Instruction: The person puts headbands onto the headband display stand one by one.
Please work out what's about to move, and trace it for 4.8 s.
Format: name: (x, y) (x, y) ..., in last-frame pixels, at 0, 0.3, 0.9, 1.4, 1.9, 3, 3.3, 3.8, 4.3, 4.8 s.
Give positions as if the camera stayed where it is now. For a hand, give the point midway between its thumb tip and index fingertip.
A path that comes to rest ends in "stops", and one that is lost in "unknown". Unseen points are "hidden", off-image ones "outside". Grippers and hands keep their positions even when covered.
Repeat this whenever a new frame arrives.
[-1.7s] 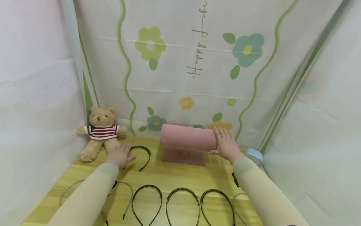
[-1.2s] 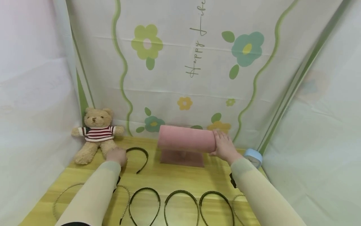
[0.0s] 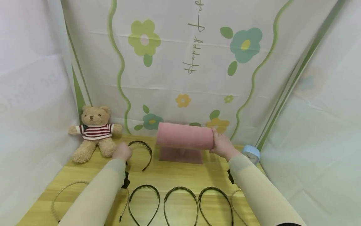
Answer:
dark brown toothed headband: (139, 143) (142, 133) (148, 131) (138, 130) (142, 130) (150, 127) (159, 131) (167, 125) (166, 134) (164, 135)
left hand: (127, 152) (130, 140) (142, 132) (135, 128) (141, 129) (150, 122) (160, 122) (167, 125) stops

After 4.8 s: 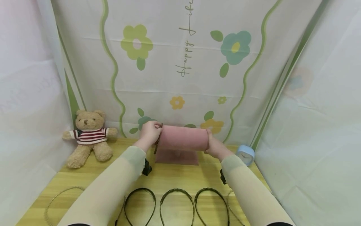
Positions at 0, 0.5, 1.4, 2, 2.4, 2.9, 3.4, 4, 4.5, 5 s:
dark brown toothed headband: (159, 137) (160, 135) (172, 136) (185, 136) (190, 135) (196, 136) stops
left hand: (162, 126) (160, 130) (174, 134) (187, 133) (192, 134) (198, 133) (199, 133) (184, 129) (117, 141) (70, 179)

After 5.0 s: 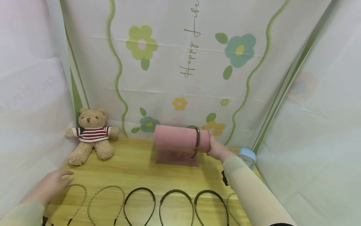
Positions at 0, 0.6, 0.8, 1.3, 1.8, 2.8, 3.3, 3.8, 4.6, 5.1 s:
thin gold twisted headband: (73, 185) (68, 185) (68, 186) (66, 176) (71, 163) (125, 144) (139, 139) (145, 135) (158, 129) (165, 133)
left hand: (71, 176) (64, 187) (63, 188) (60, 180) (68, 160) (124, 142) (138, 137) (143, 133) (155, 126) (164, 125)

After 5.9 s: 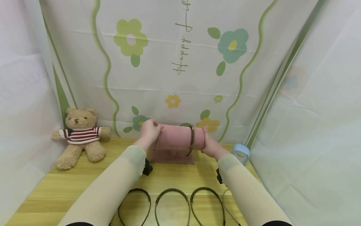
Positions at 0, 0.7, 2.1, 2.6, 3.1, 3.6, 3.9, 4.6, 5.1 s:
thin gold twisted headband: (159, 135) (160, 136) (166, 135) (169, 135) (175, 135) (183, 135) (186, 135) (188, 136) (188, 138)
left hand: (160, 126) (160, 137) (167, 136) (171, 138) (177, 138) (185, 137) (187, 137) (190, 136) (179, 127)

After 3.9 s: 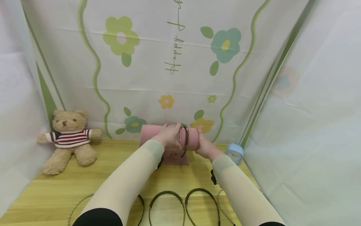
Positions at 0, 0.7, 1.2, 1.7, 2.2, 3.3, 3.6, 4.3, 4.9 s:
thin gold beaded headband: (84, 198) (84, 198) (84, 198) (84, 198) (84, 198) (86, 197) (85, 191) (91, 170) (106, 153)
left hand: (181, 138) (184, 137) (172, 128) (123, 152) (98, 191) (86, 195) (83, 189) (92, 167) (105, 153)

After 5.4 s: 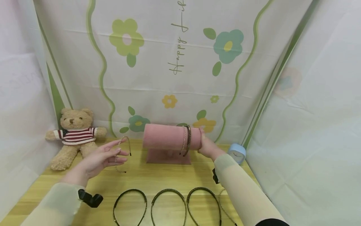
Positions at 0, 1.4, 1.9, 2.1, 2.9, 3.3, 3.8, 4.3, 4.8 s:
thin gold beaded headband: (122, 141) (148, 127) (157, 130) (158, 130) (158, 134) (158, 134) (160, 134) (171, 135) (179, 136)
left hand: (120, 145) (149, 126) (157, 130) (158, 130) (157, 130) (159, 134) (162, 135) (173, 134) (180, 134)

